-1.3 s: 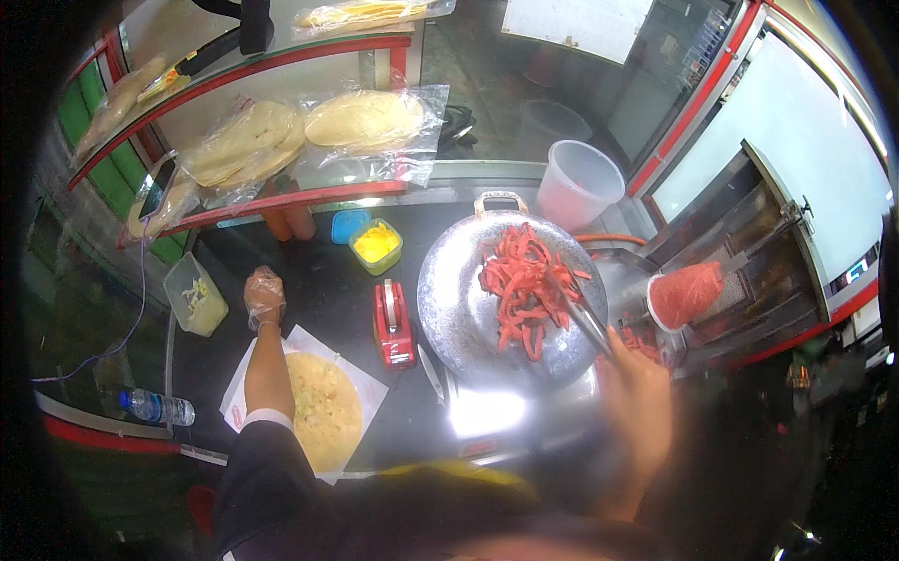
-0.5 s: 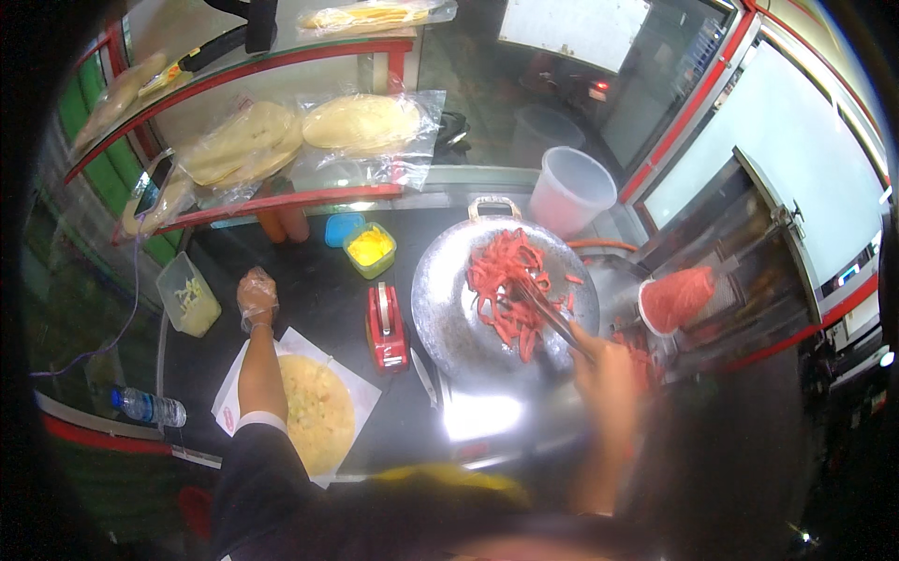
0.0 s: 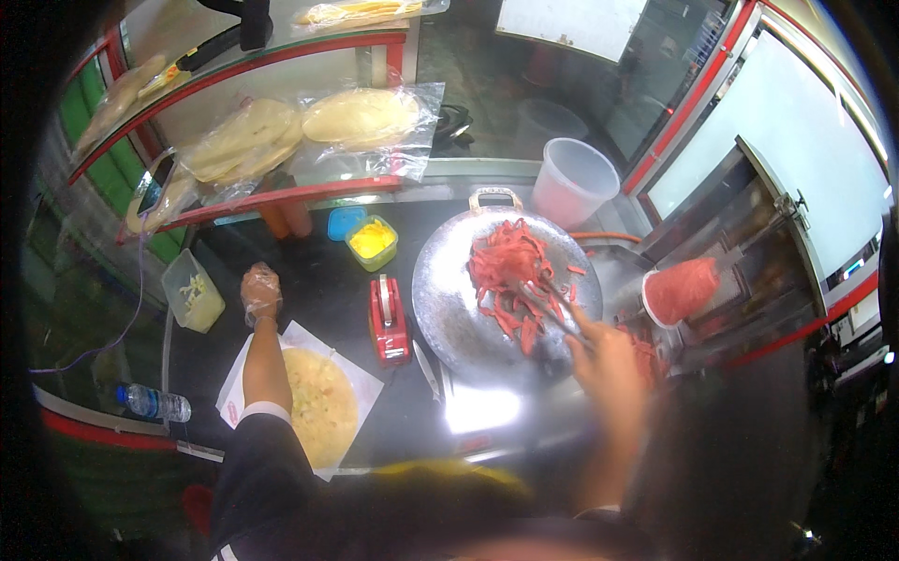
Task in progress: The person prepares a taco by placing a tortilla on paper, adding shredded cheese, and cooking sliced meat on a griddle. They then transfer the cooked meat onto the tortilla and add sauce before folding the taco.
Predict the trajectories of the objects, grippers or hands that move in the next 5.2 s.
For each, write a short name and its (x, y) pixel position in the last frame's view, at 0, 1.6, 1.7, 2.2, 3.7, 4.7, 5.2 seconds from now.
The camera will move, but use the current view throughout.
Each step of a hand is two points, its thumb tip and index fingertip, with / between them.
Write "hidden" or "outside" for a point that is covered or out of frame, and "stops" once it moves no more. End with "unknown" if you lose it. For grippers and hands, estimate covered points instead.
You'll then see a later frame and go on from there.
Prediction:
metal tongs: (553, 309) (570, 293) (576, 278) (572, 292) (541, 288) (599, 320) (564, 310)
right hand: (575, 341)/(574, 309) (600, 319)/(595, 283) (603, 318)/(604, 284) (595, 321)/(592, 289) (577, 322)/(567, 291) (627, 364)/(623, 333) (599, 344)/(591, 312)

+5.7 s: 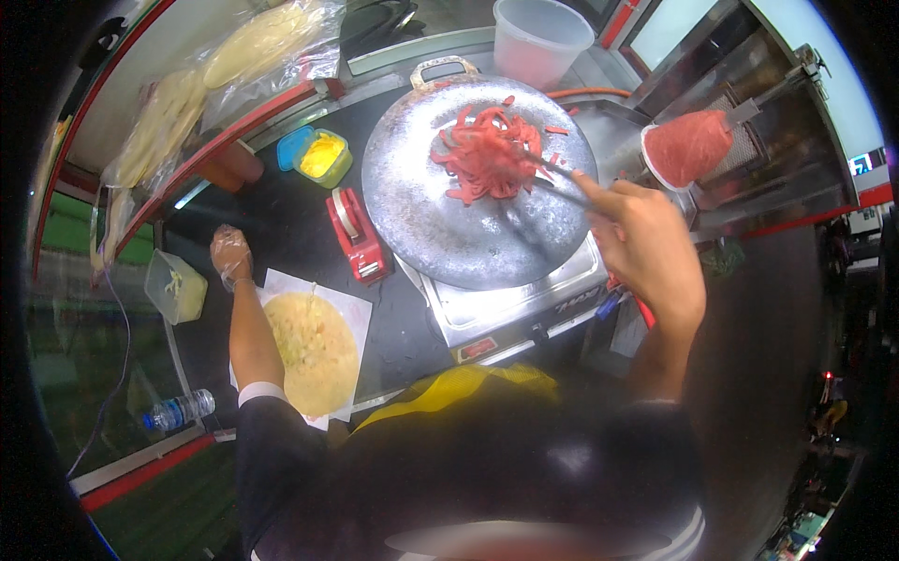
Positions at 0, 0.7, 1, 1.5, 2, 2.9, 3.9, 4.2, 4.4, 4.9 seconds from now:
metal tongs: (555, 180) (576, 188) (606, 173) (543, 191) (586, 188) (428, 324) (417, 292) (444, 338) (521, 253) (522, 231)
bunch of red meat strips: (489, 151) (507, 146) (501, 148) (472, 161) (490, 156) (483, 161) (483, 161) (483, 161) (483, 161) (478, 174)
left hand: (233, 230)/(230, 231) (233, 231)/(232, 235) (233, 231)/(233, 235) (233, 232)/(232, 235) (233, 233)/(233, 237) (248, 222)/(246, 227) (254, 213)/(251, 217) (253, 214)/(250, 215) (248, 217)/(247, 219) (240, 226)/(236, 230)
right hand: (605, 221)/(579, 179) (637, 220)/(617, 184) (639, 205)/(639, 175) (599, 226)/(582, 183) (631, 238)/(622, 185) (446, 365)/(453, 334) (420, 329)/(422, 300) (466, 392)/(466, 355) (533, 308)/(551, 267) (554, 280)/(552, 238)

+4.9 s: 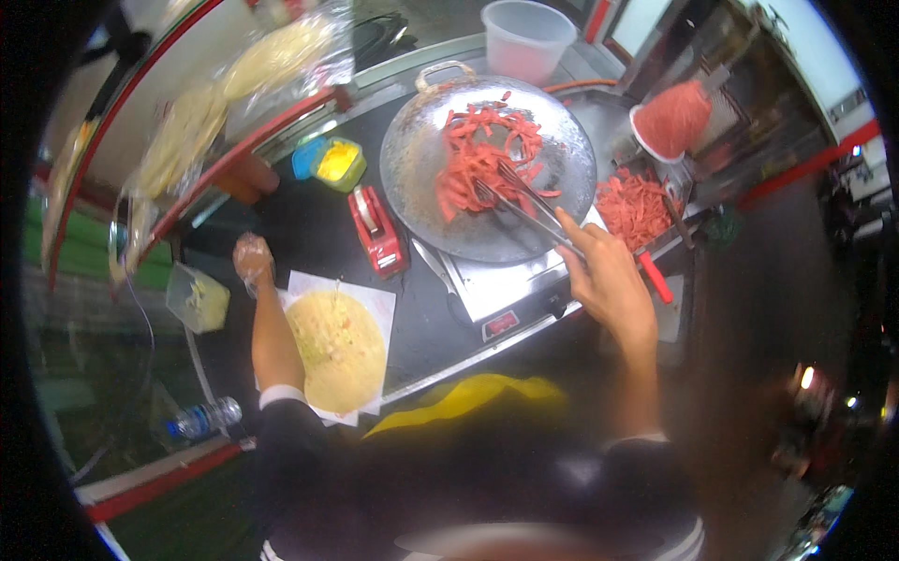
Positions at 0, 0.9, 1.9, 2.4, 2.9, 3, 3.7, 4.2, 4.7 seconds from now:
metal tongs: (531, 208) (557, 201) (558, 143) (572, 172) (510, 109) (497, 109) (593, 121) (727, 233) (720, 260)
bunch of red meat strips: (486, 157) (565, 121) (552, 120) (596, 136) stops
left hand: (257, 240)/(253, 244) (241, 253)/(241, 256) (244, 256)/(242, 258) (245, 257)/(242, 258) (243, 257)/(240, 257) (246, 257)/(243, 256) (241, 258)/(241, 259) (300, 202)/(300, 191) outside
right hand: (565, 249)/(558, 211) (594, 247)/(586, 204) (608, 190)/(578, 155) (617, 214)/(595, 184) (566, 143)/(526, 117) (550, 136)/(508, 115) (623, 169)/(610, 131) (732, 277)/(735, 249) (706, 315)/(699, 277)

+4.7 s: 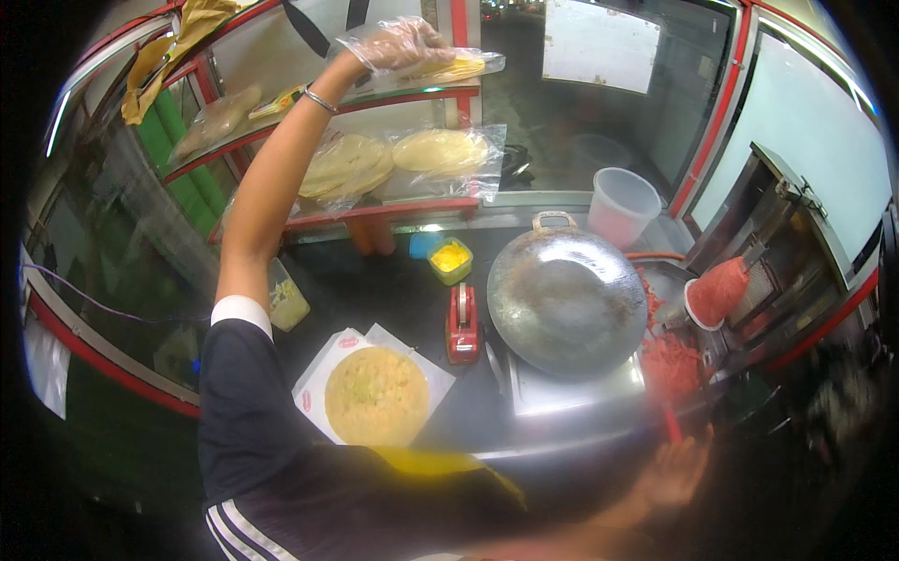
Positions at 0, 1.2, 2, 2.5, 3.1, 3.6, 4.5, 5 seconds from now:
metal tongs: (730, 410) (720, 386) (719, 403) (738, 415) (729, 393) (705, 406) (668, 365) (667, 336)
small round yellow tortilla: hidden hidden (446, 43) (545, 184) (549, 312) (575, 288) (573, 297) (573, 297)
left hand: (452, 60)/(443, 55) (467, 61)/(459, 49) (433, 9)/(424, 10) (555, 167)/(538, 156) (537, 328)/(549, 316) (573, 312)/(591, 293) (372, 399)/(367, 372) (299, 379)/(298, 376)
right hand: (709, 456)/(710, 426) (694, 419)/(689, 390) (696, 431)/(694, 408) (712, 443)/(711, 414) (702, 425)/(701, 404) (665, 415)/(658, 412) (654, 396)/(671, 381) (671, 346)/(667, 355)

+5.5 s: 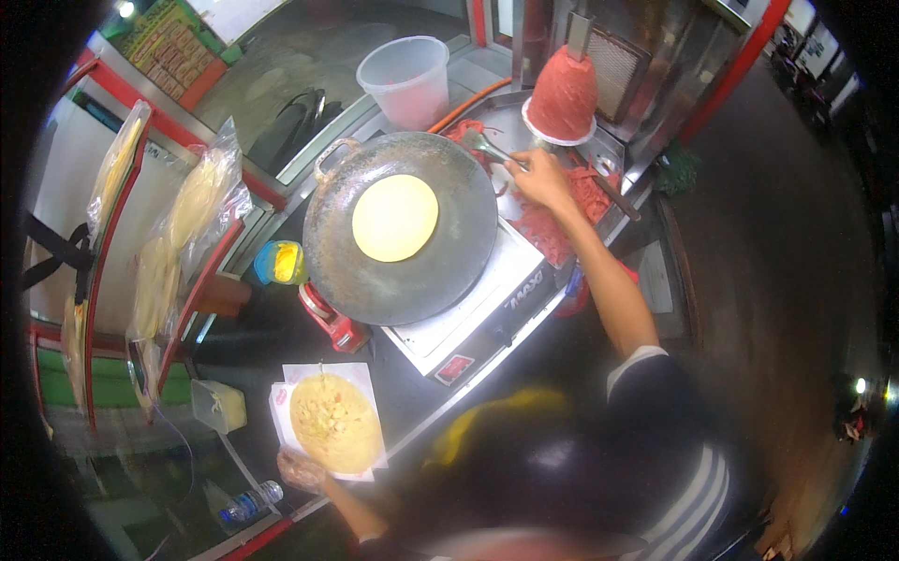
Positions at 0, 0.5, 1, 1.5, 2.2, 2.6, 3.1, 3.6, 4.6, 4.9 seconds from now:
metal tongs: (497, 151) (514, 97) (358, 285) (368, 417) (370, 416) (377, 404) (547, 142) (544, 170) (520, 107) (520, 86)
bunch of red meat strips: (466, 137) (474, 86) (298, 321) (330, 451) (338, 442) stops
small clump of red meat strips: hidden (476, 145) (476, 145) (476, 145) (476, 145) (476, 145) (476, 145) (476, 145) (465, 122) (461, 110)
left hand: (283, 450)/(285, 452) (289, 450)/(288, 449) (313, 434)/(289, 429) (356, 446)/(336, 432) (348, 451)/(339, 441) (354, 449)/(344, 441) (306, 457)/(300, 454) (300, 460)/(296, 461) (306, 456)/(301, 456) (305, 457)/(299, 454)
right hand: (506, 164)/(513, 158) (538, 125)/(539, 111) (405, 308)/(383, 281) (389, 410)/(369, 400) (390, 414)/(370, 399) (404, 407)/(385, 389) (569, 167)/(574, 184) (558, 171)/(573, 193) (531, 121)/(539, 112) (534, 107)/(545, 93)

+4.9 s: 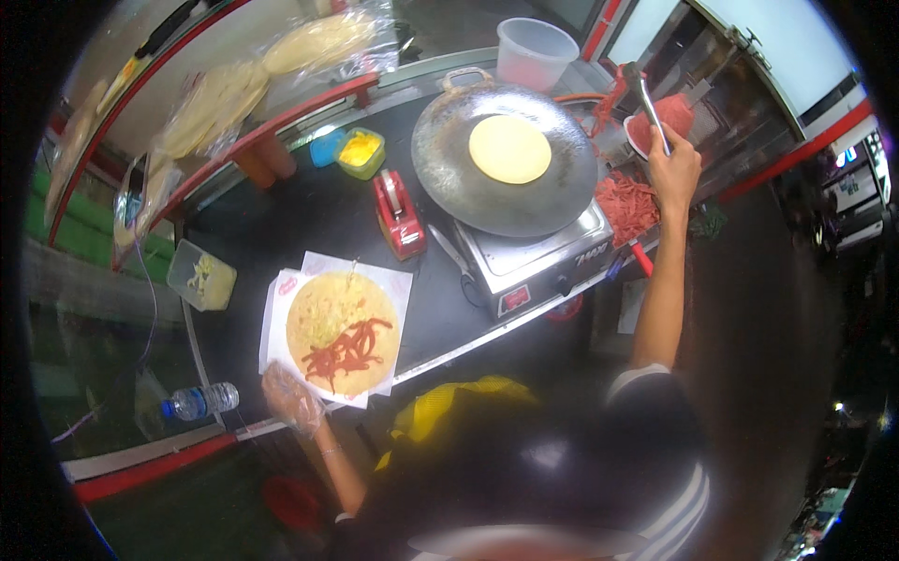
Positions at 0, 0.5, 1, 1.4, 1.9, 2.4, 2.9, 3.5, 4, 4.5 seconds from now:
metal tongs: (648, 108) (648, 106) (648, 107) (469, 252) (422, 327) (420, 345) (657, 163) hidden hidden hidden
bunch of red meat strips: (346, 352) (346, 352) (346, 352) (341, 354) (341, 356) (338, 354) (341, 344) (290, 381) stops
orange sauce squeeze bottle: (254, 167) (254, 167) (254, 167) (254, 167) (254, 167) (254, 167) (254, 167) (259, 173) (379, 276) (391, 275)
small clump of red meat strips: (607, 101) (608, 107) (594, 92) (401, 253) (360, 341) stops
left hand: (282, 371)/(274, 366) (283, 368)/(278, 362) (284, 368)/(277, 362) (348, 375)/(300, 361) (344, 372)/(331, 359) (345, 374)/(332, 362) (332, 351)/(309, 339) (264, 175)/(238, 176) (349, 317)/(304, 277) (265, 385)/(252, 380)
right hand: (653, 127)/(659, 122) (655, 125)/(658, 118) (656, 130)/(664, 121) (520, 278)/(506, 252) (442, 341)/(439, 321) (445, 348)/(431, 323) (657, 198)/(669, 187) (623, 173)/(625, 149) (399, 233)/(376, 237) (369, 292)/(381, 233)

